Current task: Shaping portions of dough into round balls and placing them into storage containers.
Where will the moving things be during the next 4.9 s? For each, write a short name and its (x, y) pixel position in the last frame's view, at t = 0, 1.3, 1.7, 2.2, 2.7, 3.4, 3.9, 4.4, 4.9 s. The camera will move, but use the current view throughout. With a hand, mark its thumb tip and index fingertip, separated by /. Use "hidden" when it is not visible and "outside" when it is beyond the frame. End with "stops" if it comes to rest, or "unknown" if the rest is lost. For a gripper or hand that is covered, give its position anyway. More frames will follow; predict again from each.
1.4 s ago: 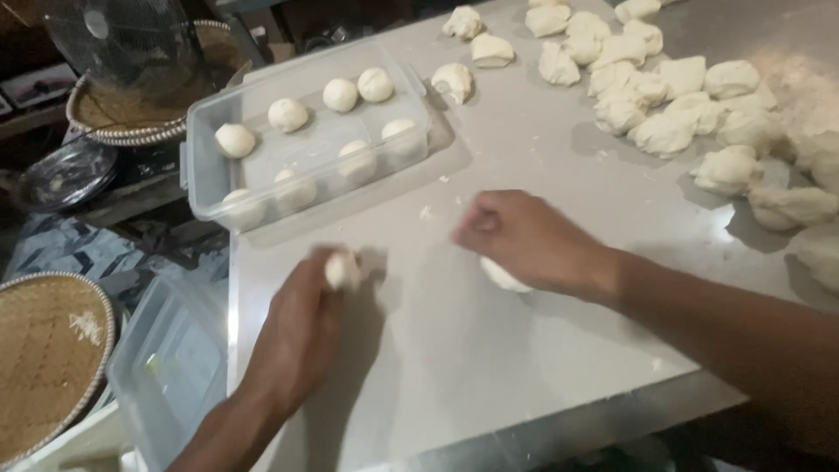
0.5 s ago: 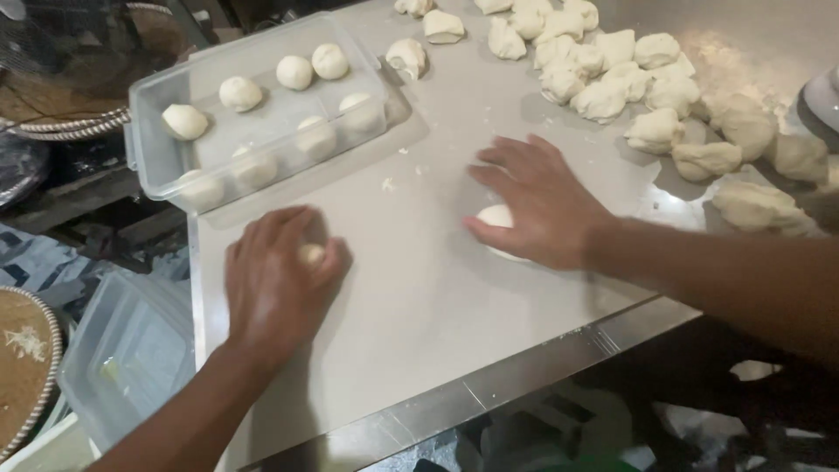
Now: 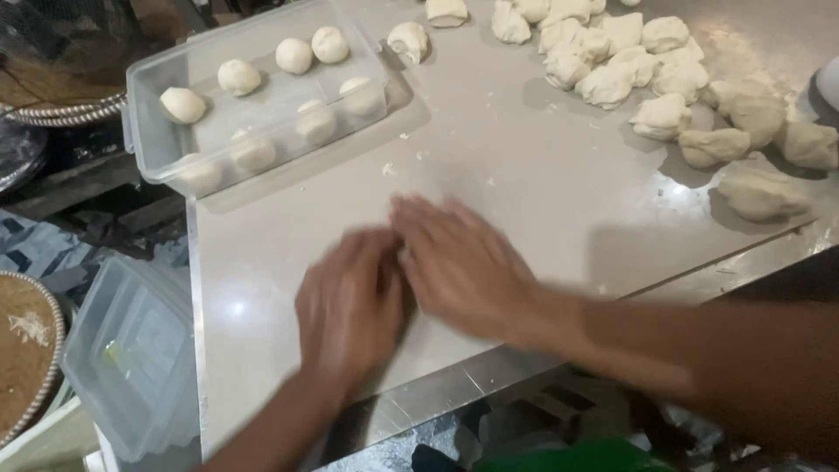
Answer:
dough ball: hidden (270, 320) (329, 232) (305, 264) (280, 297) (168, 134) (182, 138) (198, 146) (198, 146)
dough ball: hidden (505, 242) (447, 202) (475, 202) (504, 202) (235, 98) (256, 121) stops
dough ball: (408, 42) (408, 42) (408, 42) (408, 42) (408, 42) (408, 42) (408, 42) (428, 57) (402, 116)
left hand: (388, 269)/(391, 238) (304, 311)/(298, 282) (354, 224)/(335, 225) (398, 280)/(399, 261) (309, 305)/(280, 274) (195, 143)/(153, 126) (210, 151)/(167, 120) (377, 214)/(379, 204) (399, 120)/(385, 136)
right hand: (408, 258)/(403, 213) (499, 257)/(493, 193) (424, 208)/(421, 153) (440, 274)/(419, 225) (489, 227)/(495, 193) (230, 117)/(240, 76) (260, 82)/(261, 58) (418, 60)/(434, 35) (397, 74)/(406, 123)

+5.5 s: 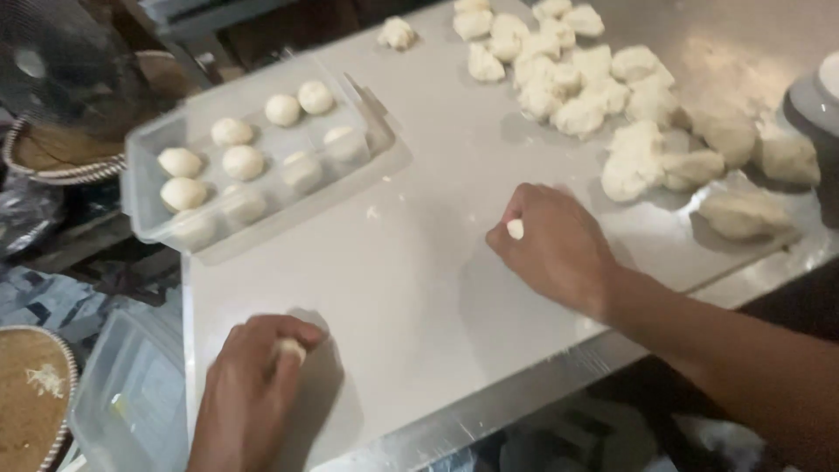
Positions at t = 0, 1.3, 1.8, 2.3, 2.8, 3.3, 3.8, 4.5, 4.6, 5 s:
dough ball: (290, 350) hidden (290, 333) (360, 246) (317, 276) (269, 309) (308, 277) (212, 118) (232, 118) (249, 127)
dough ball: (515, 229) (496, 260) (539, 251) (458, 231) (483, 230) (509, 230) (432, 215) (272, 76) (268, 96) (286, 108)
left hand: (300, 335)/(304, 322) (394, 256)/(397, 248) (310, 326)/(312, 306) (371, 250)/(368, 240) (378, 338)/(382, 314) (297, 308)/(286, 296) (332, 273)/(318, 265) (240, 126)/(193, 108) (258, 125)/(217, 109) (264, 130)/(244, 115)
right hand: (484, 240)/(508, 235) (417, 296)/(415, 235) (532, 269)/(543, 215) (434, 227)/(446, 167) (447, 309)/(450, 252) (489, 246)/(496, 193) (415, 229)/(438, 190) (285, 105)/(270, 68) (283, 116)/(266, 88) (295, 121)/(276, 90)

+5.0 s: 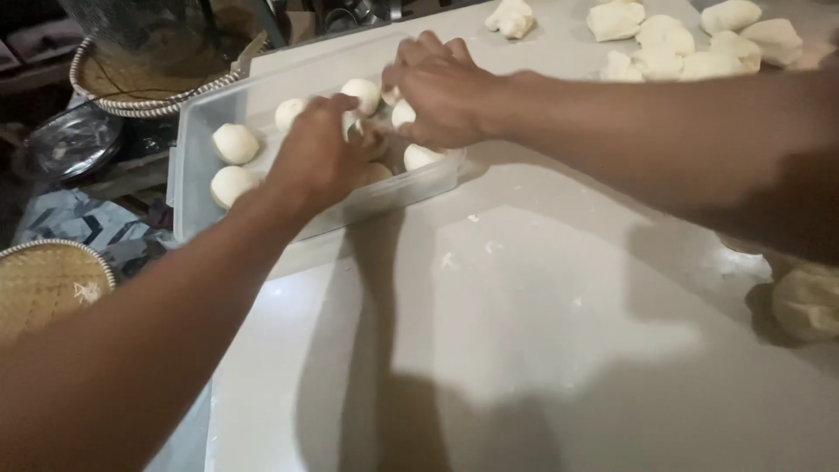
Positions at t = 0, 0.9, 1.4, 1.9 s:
clear plastic container: (319, 151) (194, 207) outside hidden
dough ball: (235, 186) (76, 291) outside hidden
dough ball: hidden (141, 247) outside hidden
dough ball: (353, 127) (243, 182) outside hidden
dough ball: (405, 114) (294, 139) outside hidden
left hand: (371, 135)/(348, 108) (22, 328)/(37, 343) unknown
right hand: (408, 129)/(393, 83) (316, 126)/(332, 144) outside unknown

